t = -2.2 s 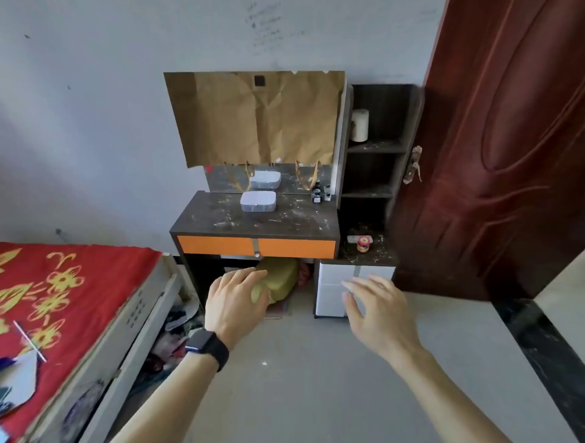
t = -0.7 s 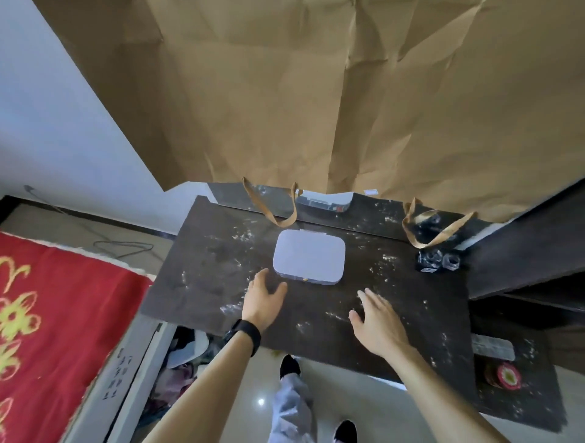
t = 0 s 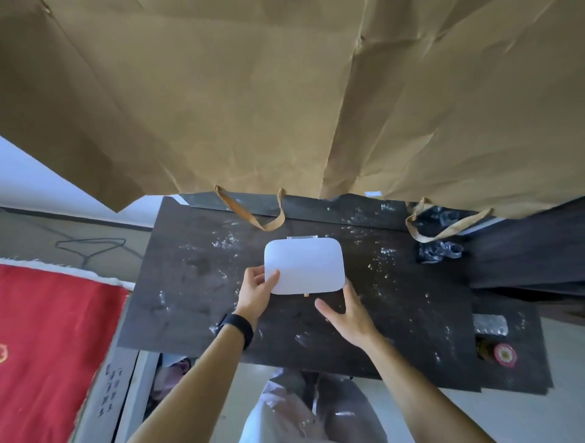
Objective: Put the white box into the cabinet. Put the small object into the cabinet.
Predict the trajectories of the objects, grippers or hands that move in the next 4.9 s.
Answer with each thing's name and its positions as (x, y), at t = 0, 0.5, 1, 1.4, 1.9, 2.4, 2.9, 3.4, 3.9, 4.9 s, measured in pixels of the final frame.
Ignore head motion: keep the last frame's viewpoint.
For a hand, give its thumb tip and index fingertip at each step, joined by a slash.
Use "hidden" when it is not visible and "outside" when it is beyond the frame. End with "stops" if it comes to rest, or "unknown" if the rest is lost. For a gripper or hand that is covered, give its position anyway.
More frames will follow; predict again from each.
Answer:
white box with rounded corners: (304, 266) (323, 285) (451, 341) outside outside outside outside outside stops
small clear plastic case: (490, 324) (490, 324) (490, 324) (490, 324) (490, 324) (490, 324) (490, 324) (490, 324) (497, 325) outside
small jar with pink flower lid: (500, 354) (500, 354) (500, 354) (500, 354) (500, 354) (500, 354) (500, 354) (500, 354) (500, 354) outside
left hand: (279, 271)/(268, 271) (294, 295)/(289, 269) (412, 337)/(407, 304) (528, 361)/(517, 328) outside/(554, 278) outside outside (556, 346)/(539, 317) (476, 337)/(482, 311) outside/(571, 337)
right hand: (318, 300)/(335, 272) (353, 300)/(354, 284) (473, 369)/(476, 355) outside/(580, 375) outside outside outside outside (497, 368)/(515, 340) outside

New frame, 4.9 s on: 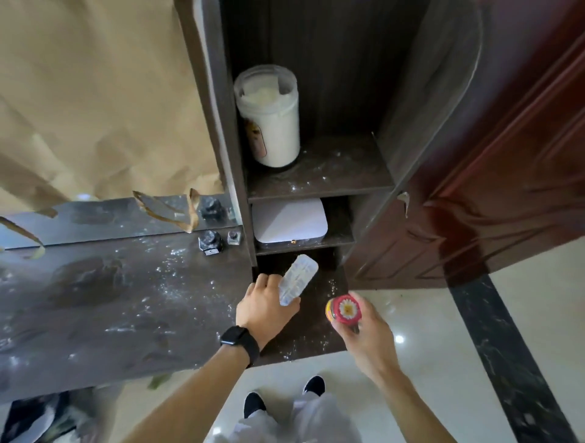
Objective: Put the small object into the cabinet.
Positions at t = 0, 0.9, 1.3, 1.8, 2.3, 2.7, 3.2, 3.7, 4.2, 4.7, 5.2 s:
small clear plastic case: (298, 279) (269, 231) (271, 227) stops
small jar with pink flower lid: (344, 310) (308, 225) (298, 218) (292, 218) stops
dark ink bottle: (210, 242) (210, 242) (210, 242) (210, 242) (210, 242) (210, 242) (210, 242) (210, 242) (208, 245) (200, 276) (340, 252)
small clear glass bottle: (234, 237) (234, 237) (234, 237) (234, 237) (234, 237) (234, 237) (234, 237) (234, 237) (230, 237) (253, 290) (351, 304)
left hand: (297, 297)/(282, 279) (274, 256)/(271, 254) (271, 239)/(272, 245) (272, 235)/(273, 241) (273, 235)/(274, 241) (279, 250)/(278, 256) (252, 307)/(241, 293) (206, 276)/(199, 262) (210, 251)/(200, 237) (205, 280)/(196, 267) (346, 258)/(332, 237)
right hand: (333, 319)/(349, 293) (303, 237)/(309, 210) (294, 231)/(306, 210) (288, 236)/(302, 217) (289, 236)/(300, 217) (303, 241)/(310, 218) (303, 314)/(293, 302) (232, 284)/(230, 269) (226, 257)/(232, 231) (243, 291)/(252, 280) (344, 305)/(351, 293)

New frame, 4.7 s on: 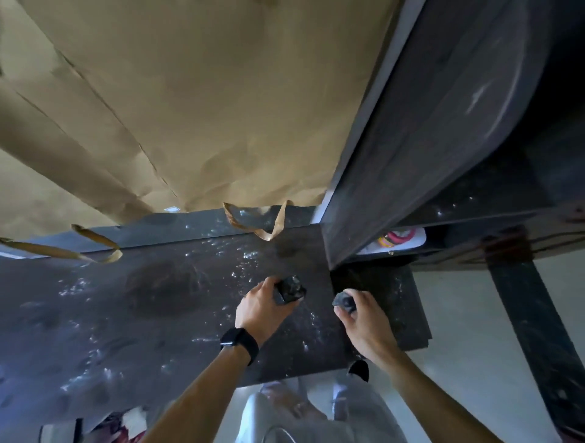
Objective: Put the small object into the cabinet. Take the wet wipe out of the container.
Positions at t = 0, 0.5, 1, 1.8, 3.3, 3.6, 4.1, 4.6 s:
dark ink bottle: (290, 290) (452, 269) (448, 231) (442, 220) (442, 220) (442, 220) (442, 220) hidden
small clear glass bottle: (344, 302) (460, 323) (484, 310) (433, 244) (437, 236) (439, 237) (439, 237) hidden
left hand: (300, 297)/(284, 280) (463, 279)/(441, 251) (455, 240)/(435, 217) (426, 278)/(424, 236) (453, 274)/(425, 236) (435, 280)/(430, 245) outside outside
right hand: (337, 306)/(342, 292) (456, 327)/(457, 311) (483, 314)/(480, 298) (445, 260)/(441, 232) (439, 278)/(438, 242) (472, 279)/(461, 260) outside outside

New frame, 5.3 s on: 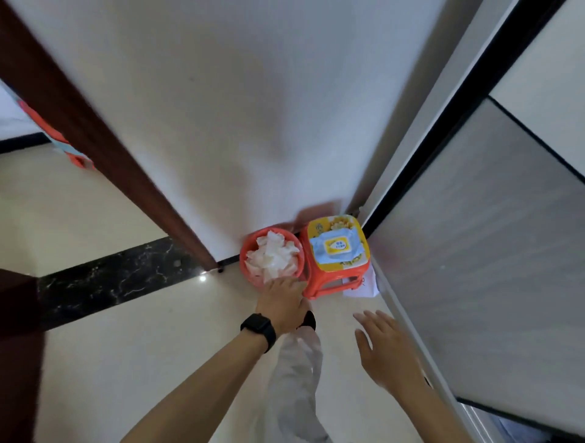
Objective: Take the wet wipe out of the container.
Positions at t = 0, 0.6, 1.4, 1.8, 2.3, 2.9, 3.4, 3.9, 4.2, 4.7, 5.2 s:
white wet wipe: hidden hidden hidden hidden hidden hidden (337, 245) (354, 244) (357, 249) (362, 254) (356, 260)
left hand: (304, 299)/(305, 287) (328, 249)/(327, 239) (329, 255)/(329, 248) (321, 235)/(330, 234) (329, 241)/(329, 234) (332, 254)/(331, 238) (333, 253)/(331, 237) (332, 252)/(333, 236) (330, 252)/(334, 235) (340, 245)/(335, 233) (332, 237)/(327, 221)
right hand: (360, 335)/(356, 328) (349, 263)/(351, 260) (341, 272)/(340, 263) (339, 255)/(346, 249) (330, 262)/(326, 261) (344, 255)/(341, 253) (338, 249)/(341, 244) (368, 243)/(369, 243) (379, 242)/(378, 242) (354, 260)/(352, 245) (350, 262)/(347, 244)

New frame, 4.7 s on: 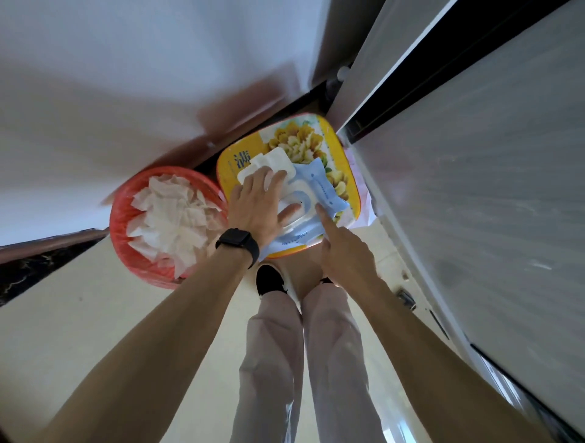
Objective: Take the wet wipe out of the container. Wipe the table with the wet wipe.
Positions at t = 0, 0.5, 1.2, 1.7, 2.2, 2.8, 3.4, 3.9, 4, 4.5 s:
blue wet wipe pack: (296, 206) (296, 204) (293, 198) (284, 203) (284, 203) (284, 203) hidden hidden hidden hidden
white wet wipe: (344, 220) (332, 236) (315, 256) (334, 260) hidden hidden hidden hidden hidden outside
left hand: (295, 204)/(281, 174) (272, 194)/(255, 153) (275, 227)/(289, 200) (319, 264)/(329, 232) unknown
right hand: (327, 238)/(321, 201) (318, 239)/(309, 198) (316, 235)/(323, 193) (337, 239)/(330, 235) unknown

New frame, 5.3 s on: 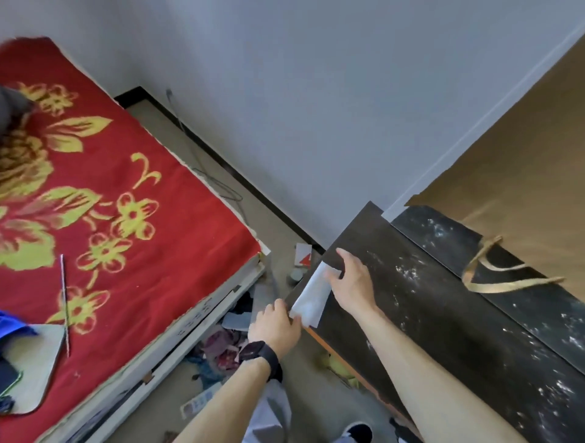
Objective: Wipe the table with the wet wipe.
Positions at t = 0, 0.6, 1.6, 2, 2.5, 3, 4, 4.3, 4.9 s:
white wet wipe: (313, 294) (368, 302) (407, 266) (389, 255) (409, 266) (428, 285) (435, 283) (433, 295) (438, 328)
left hand: (294, 310)/(287, 310) (292, 307)/(288, 281) (340, 283)/(341, 257) (351, 284)/(347, 258) (351, 283)/(347, 258) (351, 283)/(346, 258) (351, 283)/(348, 257) (350, 283)/(348, 257) (333, 300)/(333, 273)
right hand: (331, 271)/(337, 255) (349, 311)/(365, 287) (393, 262)/(410, 249) (369, 253)/(381, 238) (386, 271)/(405, 257) (413, 282)/(435, 275) (429, 280)/(444, 270) (417, 291)/(438, 286) (423, 324)/(447, 322)

